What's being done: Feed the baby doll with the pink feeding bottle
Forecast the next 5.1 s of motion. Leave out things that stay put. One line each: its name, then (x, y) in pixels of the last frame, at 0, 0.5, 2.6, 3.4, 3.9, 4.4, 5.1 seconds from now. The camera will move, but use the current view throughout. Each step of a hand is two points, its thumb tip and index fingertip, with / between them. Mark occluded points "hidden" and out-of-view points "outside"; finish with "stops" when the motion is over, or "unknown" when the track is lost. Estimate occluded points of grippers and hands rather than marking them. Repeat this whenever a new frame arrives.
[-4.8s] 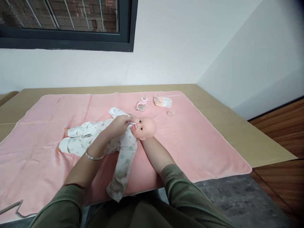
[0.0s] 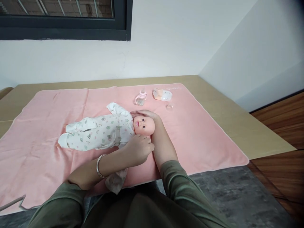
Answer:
white folded wipe: hidden (150, 145) (178, 117) stops
left hand: (145, 147)/(146, 152) (145, 143)/(144, 147) (139, 168)/(135, 176) (110, 141)/(111, 143) (111, 144)/(115, 141) (114, 144)/(116, 135) (113, 143)/(114, 143)

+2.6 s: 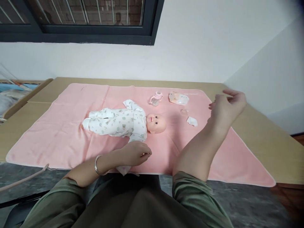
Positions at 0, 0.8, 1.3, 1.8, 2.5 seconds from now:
left hand: (147, 155)/(143, 160) (124, 128)/(125, 131) (125, 131)/(128, 129) (127, 132)/(130, 125) (126, 131)/(128, 131)
right hand: (216, 98)/(221, 92) (168, 117)/(167, 117) (162, 122)/(161, 121) stops

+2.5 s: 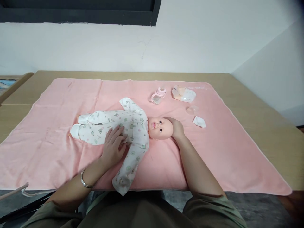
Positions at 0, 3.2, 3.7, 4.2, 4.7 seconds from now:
clear bottle cap: (191, 110) hidden (167, 80) (162, 86) (164, 90)

